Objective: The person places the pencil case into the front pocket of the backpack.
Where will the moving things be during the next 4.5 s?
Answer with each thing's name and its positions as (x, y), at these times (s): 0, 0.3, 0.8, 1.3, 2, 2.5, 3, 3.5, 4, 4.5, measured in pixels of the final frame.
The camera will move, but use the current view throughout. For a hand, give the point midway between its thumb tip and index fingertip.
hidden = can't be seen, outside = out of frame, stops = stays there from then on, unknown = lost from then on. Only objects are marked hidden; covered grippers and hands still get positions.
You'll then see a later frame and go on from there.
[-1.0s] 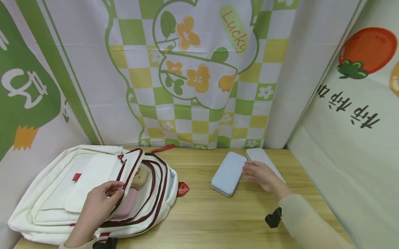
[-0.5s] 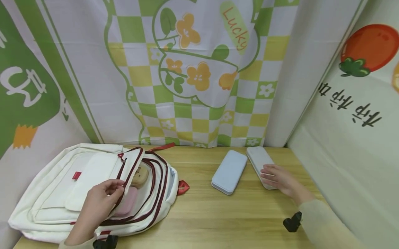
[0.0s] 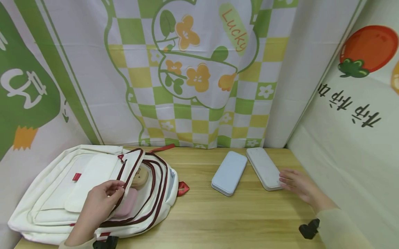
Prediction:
white pencil case: (265, 168) (265, 168) (265, 168) (265, 168) (266, 169) (265, 168) (265, 166) (270, 166) stops
right hand: (284, 171) (291, 173) (287, 178) (284, 180) (279, 181) (278, 180) (285, 176) (289, 174) (291, 175) (293, 175)

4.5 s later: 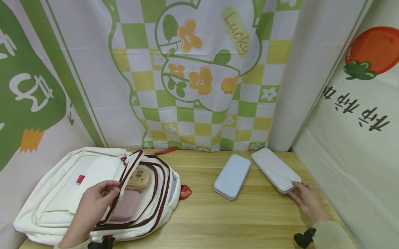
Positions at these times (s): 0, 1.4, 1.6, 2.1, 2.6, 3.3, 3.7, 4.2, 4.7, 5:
white pencil case: (276, 170) (241, 164) (232, 167) (209, 170) (194, 176) (170, 185) (155, 191) (143, 199) (140, 199) (139, 199)
left hand: (124, 186) (119, 184) (119, 183) (118, 183) (117, 183) (116, 182) (115, 181) (117, 181) (119, 181) (123, 181)
right hand: (298, 179) (266, 171) (257, 172) (236, 173) (222, 175) (201, 180) (187, 184) (175, 190) (171, 190) (168, 191)

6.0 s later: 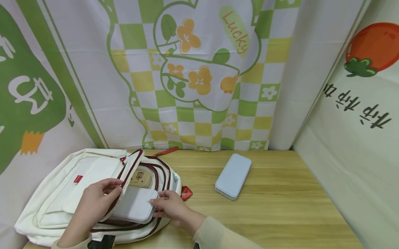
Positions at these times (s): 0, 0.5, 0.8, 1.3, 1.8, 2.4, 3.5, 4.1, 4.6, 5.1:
right hand: (156, 197) (151, 194) (147, 193) (145, 194) (141, 194) (138, 194) (151, 192) (176, 181) (192, 177) (210, 172)

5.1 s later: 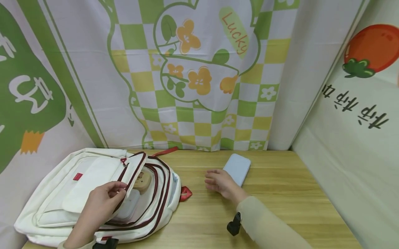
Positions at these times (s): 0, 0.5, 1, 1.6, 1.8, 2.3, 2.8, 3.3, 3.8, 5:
light blue pencil case: (235, 172) (235, 172) (235, 172) (232, 175) (232, 176) (232, 176) (233, 176) (236, 179) (236, 184) (234, 185)
right hand: (210, 172) (228, 167) (242, 165) (248, 163) (249, 162) (247, 162) (252, 168) (254, 175) (259, 181) (256, 176)

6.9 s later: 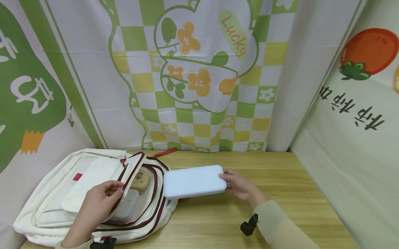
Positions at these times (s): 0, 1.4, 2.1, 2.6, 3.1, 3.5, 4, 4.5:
light blue pencil case: (195, 182) (164, 177) (157, 179) (155, 178) (153, 178) (151, 178) (149, 178) (147, 177)
right hand: (221, 173) (192, 172) (185, 178) (181, 176) (173, 175) (168, 176) (161, 176) (159, 173)

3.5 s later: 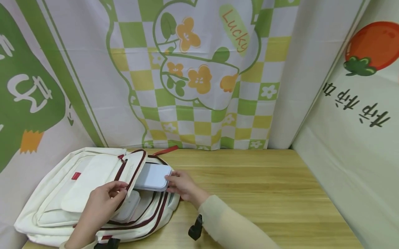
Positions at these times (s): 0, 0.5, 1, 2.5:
right hand: (169, 175) (161, 175) (159, 172) (160, 180)

